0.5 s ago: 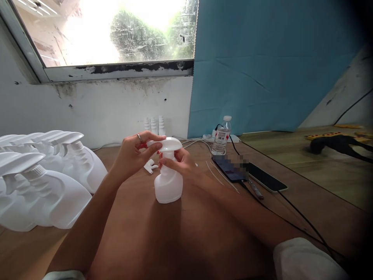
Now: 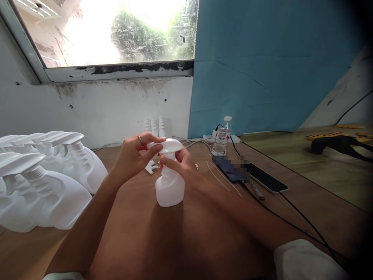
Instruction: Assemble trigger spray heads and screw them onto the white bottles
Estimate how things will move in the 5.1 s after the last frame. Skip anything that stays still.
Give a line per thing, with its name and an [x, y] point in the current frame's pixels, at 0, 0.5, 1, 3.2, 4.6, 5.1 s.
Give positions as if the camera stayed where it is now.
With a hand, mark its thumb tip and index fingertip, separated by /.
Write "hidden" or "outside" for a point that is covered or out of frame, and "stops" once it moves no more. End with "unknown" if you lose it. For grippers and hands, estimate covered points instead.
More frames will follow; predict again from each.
white plastic bottle: [170, 187] [168, 187] [168, 191] [100, 173] stops
white trigger spray head: [168, 146] [167, 147] [164, 149] [79, 142] stops
white trigger spray head: [150, 167] [150, 167] [150, 167] [150, 167] [168, 189] [169, 191]
small white ring gasket: hidden hidden hidden [186, 166] [179, 176] [172, 184]
left hand: [163, 146]/[164, 142] [163, 147]/[163, 144] [174, 154]/[176, 145] [140, 138]/[140, 137] [171, 195]/[171, 180] [171, 197]/[172, 184]
right hand: [164, 159]/[163, 149] [168, 159]/[162, 157] [157, 173]/[159, 165] [135, 188]/[131, 168] [181, 177]/[181, 178] [176, 182]/[170, 180]

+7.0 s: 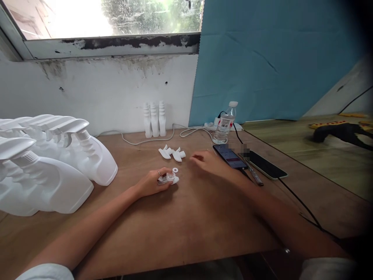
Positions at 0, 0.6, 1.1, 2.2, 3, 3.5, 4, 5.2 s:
white trigger spray head: [170, 178] [171, 179] [175, 182] [173, 182] [179, 189] [204, 133] [265, 91] [183, 124]
white plastic bottle: [147, 121] [147, 121] [147, 121] [147, 121] [147, 120] [146, 133] [151, 145] [179, 169]
thin white dip tube: hidden [207, 153] [201, 144] [173, 172] [192, 144] [163, 118] [202, 103] hidden
left hand: [171, 184]/[172, 175] [172, 186]/[174, 171] [176, 189]/[179, 178] [175, 189]/[177, 182] [152, 131]/[144, 125] [145, 142]/[139, 136] [146, 154]/[141, 146] [168, 181]/[167, 169]
right hand: [193, 161]/[193, 164] [207, 156]/[210, 159] [187, 162]/[186, 164] [174, 176]/[177, 182] [179, 188]/[176, 183] [201, 135]/[204, 127] [251, 99]/[254, 89] [196, 143]/[191, 153]

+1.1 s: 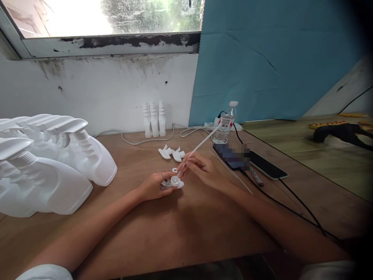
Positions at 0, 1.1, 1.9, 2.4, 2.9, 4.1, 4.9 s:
white trigger spray head: [174, 182] [173, 182] [177, 190] [203, 133] [264, 91] [181, 125] [165, 138]
white plastic bottle: [147, 121] [147, 121] [147, 120] [145, 132] [150, 145] [178, 170] [178, 176]
thin white dip tube: [201, 144] [173, 172] [191, 144] [163, 117] [203, 102] hidden hidden
left hand: [175, 189]/[179, 177] [175, 189]/[177, 182] [151, 130]/[143, 125] [144, 142]/[138, 136] [146, 154]/[140, 146] [168, 181]/[167, 169] [172, 160]/[154, 130]
right hand: [187, 162]/[186, 164] [174, 176]/[177, 182] [179, 188]/[176, 183] [201, 134]/[204, 126] [252, 98]/[255, 88] [196, 142]/[191, 153] [177, 150]/[170, 141]

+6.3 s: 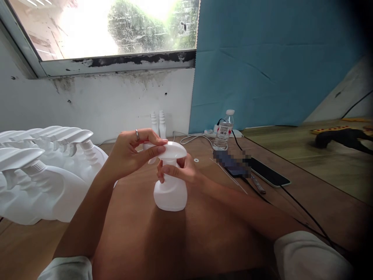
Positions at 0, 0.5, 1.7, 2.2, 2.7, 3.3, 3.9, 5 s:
white trigger spray head: [170, 151] [169, 152] [131, 167] [91, 164] [41, 161] stops
white trigger spray head: [167, 160] [167, 160] [167, 160] [167, 160] [167, 160] [168, 160] [176, 189] [176, 191]
white plastic bottle: [171, 191] [170, 191] [150, 204] [115, 201] [76, 197] stops
left hand: [167, 149]/[161, 151] [165, 150]/[159, 153] [136, 216]/[134, 205] unknown
right hand: [166, 169]/[161, 161] [171, 164]/[161, 162] [157, 194]/[146, 167] [183, 171]/[178, 170] [180, 183]/[173, 179] [180, 185]/[176, 184] [180, 188]/[178, 182] [179, 197]/[177, 194]

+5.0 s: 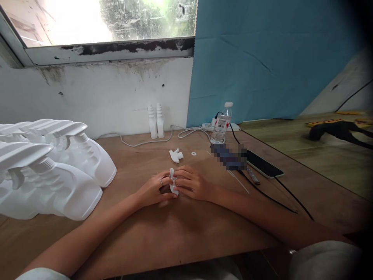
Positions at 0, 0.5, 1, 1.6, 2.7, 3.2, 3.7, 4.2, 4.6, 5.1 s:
white trigger spray head: [173, 184] [174, 183] [175, 183] [175, 183] [173, 184] [171, 183] [175, 178] [214, 93] [260, 62] [270, 49]
white plastic bottle: [153, 122] [153, 122] [153, 122] [153, 122] [153, 122] [153, 122] [151, 122] [153, 145] [164, 154] [166, 156]
thin white dip tube: hidden hidden [214, 162] [195, 137] [170, 157] [161, 148] [166, 142] [177, 131] [202, 113] [212, 123]
left hand: [176, 197]/[177, 187] [175, 197]/[176, 181] [175, 197]/[176, 175] [176, 198]/[178, 178] [176, 197]/[177, 181] [159, 144]/[156, 139] [153, 133]/[150, 129] [151, 159]/[148, 151] [155, 169]/[155, 161] [156, 172]/[157, 160]
right hand: [176, 189]/[174, 186] [204, 153]/[207, 159] [219, 171]/[224, 175] [191, 161]/[193, 163] [175, 179]/[176, 184] [172, 195]/[171, 183] [174, 184]/[172, 176] [215, 110]/[203, 111] [253, 92]/[233, 88] [256, 81]/[235, 88]

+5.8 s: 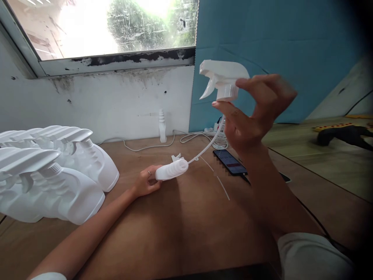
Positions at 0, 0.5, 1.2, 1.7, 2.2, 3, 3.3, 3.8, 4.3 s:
white trigger spray head: [224, 75] [216, 82] [179, 130] [166, 134] [162, 127] [166, 134] stops
white plastic bottle: [171, 170] [171, 165] [168, 164] [169, 167] [168, 169] [166, 173] [167, 174] stops
thin white dip tube: [210, 144] [195, 134] hidden hidden hidden hidden hidden hidden hidden
left hand: [160, 181]/[164, 168] [161, 179]/[162, 167] [161, 177]/[162, 168] [163, 180]/[164, 171] [165, 126]/[161, 120] [167, 131]/[167, 128] [168, 132]/[167, 130] [168, 133]/[167, 131] [167, 134]/[166, 133]
right hand: [229, 104]/[212, 103] [208, 118]/[195, 107] [181, 136]/[181, 145] [171, 143]/[165, 138] [165, 146]/[163, 140] [165, 148]/[161, 151] [165, 148]/[161, 152] [167, 147]/[162, 154] [167, 151]/[163, 147]

